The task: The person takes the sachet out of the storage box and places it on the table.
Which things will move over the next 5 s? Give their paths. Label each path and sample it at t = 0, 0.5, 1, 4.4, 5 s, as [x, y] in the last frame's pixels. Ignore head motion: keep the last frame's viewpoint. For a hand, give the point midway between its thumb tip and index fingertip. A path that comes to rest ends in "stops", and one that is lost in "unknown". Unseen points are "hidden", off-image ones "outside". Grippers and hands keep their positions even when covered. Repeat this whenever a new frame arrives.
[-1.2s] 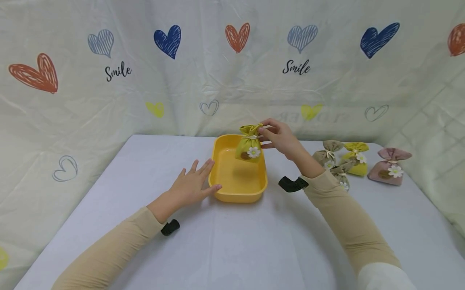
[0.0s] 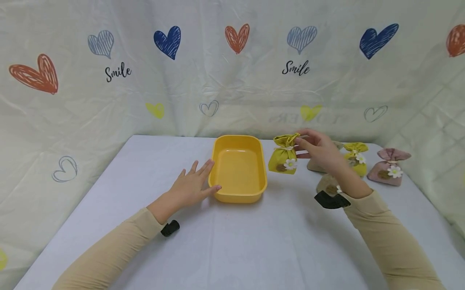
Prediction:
yellow sachet with white flower: [283, 156] [299, 159] [322, 159] [380, 189] [379, 189]
right hand: [300, 138] [317, 142] [343, 142] [403, 174] [410, 170]

